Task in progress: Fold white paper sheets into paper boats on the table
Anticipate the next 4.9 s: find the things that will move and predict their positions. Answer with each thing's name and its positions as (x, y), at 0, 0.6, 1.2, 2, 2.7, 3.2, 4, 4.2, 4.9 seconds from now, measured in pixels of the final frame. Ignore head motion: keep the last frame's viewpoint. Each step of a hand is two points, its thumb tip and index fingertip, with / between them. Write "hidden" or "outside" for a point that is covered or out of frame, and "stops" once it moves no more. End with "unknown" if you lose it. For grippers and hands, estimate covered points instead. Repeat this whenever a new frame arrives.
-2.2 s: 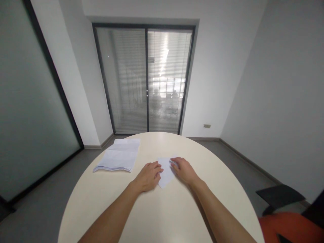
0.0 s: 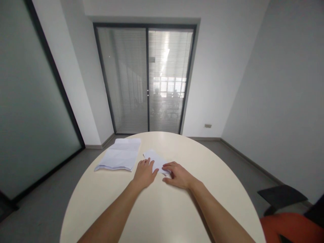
folded white paper sheet: (157, 164) (158, 163) (158, 162) (158, 161) (157, 160) (158, 161) (163, 164) (163, 162) (166, 161)
left hand: (157, 169)/(154, 162) (158, 170)/(157, 164) (158, 171)/(163, 168) (160, 176)/(168, 173) (163, 174)/(169, 172) (164, 174)/(169, 173) (160, 171)/(161, 167) (157, 167)/(159, 166) (158, 169)/(157, 162)
right hand: (164, 180)/(161, 170) (168, 170)/(166, 171) (169, 169)/(168, 170) (172, 167)/(169, 166) (170, 167)/(167, 168) (169, 165)/(166, 166) (168, 168)/(170, 165) (167, 168)/(172, 160) (169, 167)/(177, 159)

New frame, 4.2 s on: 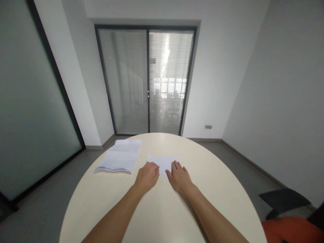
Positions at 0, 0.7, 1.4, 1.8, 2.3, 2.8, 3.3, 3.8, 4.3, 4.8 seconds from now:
folded white paper sheet: (163, 165) (167, 163) (162, 164) (163, 167) (165, 171) (166, 172) (165, 173) stops
left hand: (157, 169)/(159, 168) (158, 171)/(157, 164) (159, 172)/(156, 163) (154, 169)/(155, 166) (150, 168)/(154, 166) (150, 168)/(150, 158) (150, 169)/(150, 158) (150, 168)/(149, 165) (149, 167)/(151, 163) (148, 165)/(149, 159)
right hand: (168, 171)/(172, 163) (169, 169)/(177, 161) (167, 172)/(171, 161) (175, 165)/(172, 165) (179, 168)/(177, 163) (179, 169)/(179, 161) (181, 172)/(174, 162) unknown

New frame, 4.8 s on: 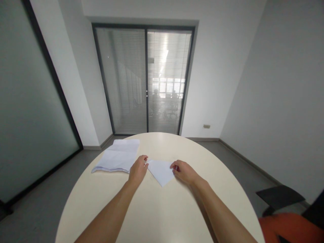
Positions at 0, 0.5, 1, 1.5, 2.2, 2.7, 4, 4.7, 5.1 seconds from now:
left hand: (146, 164)/(148, 157) (146, 162)/(148, 162) (144, 161)/(147, 160) (148, 167)/(148, 155) (148, 167)/(152, 166) (152, 168)/(153, 169) (164, 178)/(160, 165) (164, 178)/(160, 164) (164, 178)/(158, 164)
right hand: (176, 171)/(171, 169) (176, 170)/(171, 166) (176, 169)/(173, 158) (179, 166)/(174, 160) (180, 168)/(175, 167) (179, 171)/(174, 172) (164, 173)/(165, 163) (164, 173)/(163, 163) (165, 172)/(167, 162)

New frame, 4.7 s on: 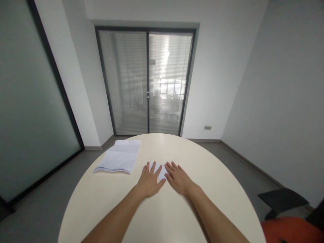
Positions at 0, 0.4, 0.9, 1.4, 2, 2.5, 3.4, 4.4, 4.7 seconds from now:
folded white paper sheet: (163, 173) (163, 173) (161, 174) (162, 173) (166, 173) (167, 174) (158, 162) (166, 165) (166, 164)
left hand: (166, 179)/(161, 166) (166, 179)/(160, 165) (165, 181)/(161, 166) (166, 179)/(159, 165) (165, 180)/(161, 166) (163, 178)/(162, 165) (161, 160)/(161, 161) (159, 166)/(160, 156) (159, 168)/(161, 158)
right hand: (165, 174)/(165, 165) (167, 174)/(169, 164) (162, 174)/(160, 166) (166, 172)/(169, 164) (173, 169)/(172, 170) (172, 171)/(173, 171) (165, 170)/(162, 171) (176, 159)/(172, 156) (177, 157)/(172, 157)

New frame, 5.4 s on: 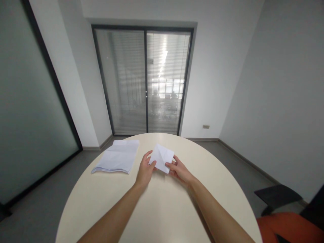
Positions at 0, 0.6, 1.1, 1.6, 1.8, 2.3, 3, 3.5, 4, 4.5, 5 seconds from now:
folded white paper sheet: (161, 159) (159, 163) (164, 169) (161, 169) (161, 169) (163, 173) (163, 173) (164, 176) (163, 175) stops
left hand: (157, 161)/(152, 151) (156, 161)/(149, 153) (163, 177)/(164, 168) (161, 174)/(162, 167) (157, 173)/(160, 166) (161, 172)/(164, 165) (161, 175)/(163, 167) (161, 178)/(165, 172) (160, 174)/(162, 168) (157, 173)/(158, 167) (158, 172)/(161, 169)
right hand: (166, 163)/(168, 154) (166, 164)/(165, 161) (170, 165)/(168, 159) (163, 171)/(164, 163) (161, 174)/(164, 162) (160, 178)/(160, 164) (166, 171)/(165, 163) (164, 170)/(160, 165) (165, 172)/(162, 165) stops

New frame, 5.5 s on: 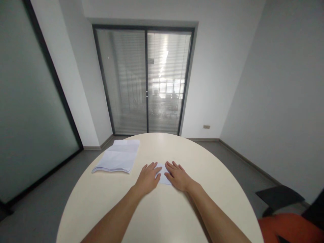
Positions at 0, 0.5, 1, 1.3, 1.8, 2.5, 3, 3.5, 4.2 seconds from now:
left hand: (159, 174)/(162, 168) (158, 172)/(159, 166) (165, 182)/(165, 170) (164, 178)/(165, 170) (161, 169)/(163, 170) (159, 170)/(161, 171) (157, 172)/(160, 171) (155, 167)/(156, 168) (155, 169)/(157, 162)
right hand: (165, 173)/(165, 164) (165, 174)/(163, 165) (167, 172)/(164, 165) (166, 171)/(163, 165) (166, 171)/(163, 170) (169, 168)/(167, 170) (171, 173)/(164, 172) (170, 167)/(167, 165) (171, 169)/(165, 160)

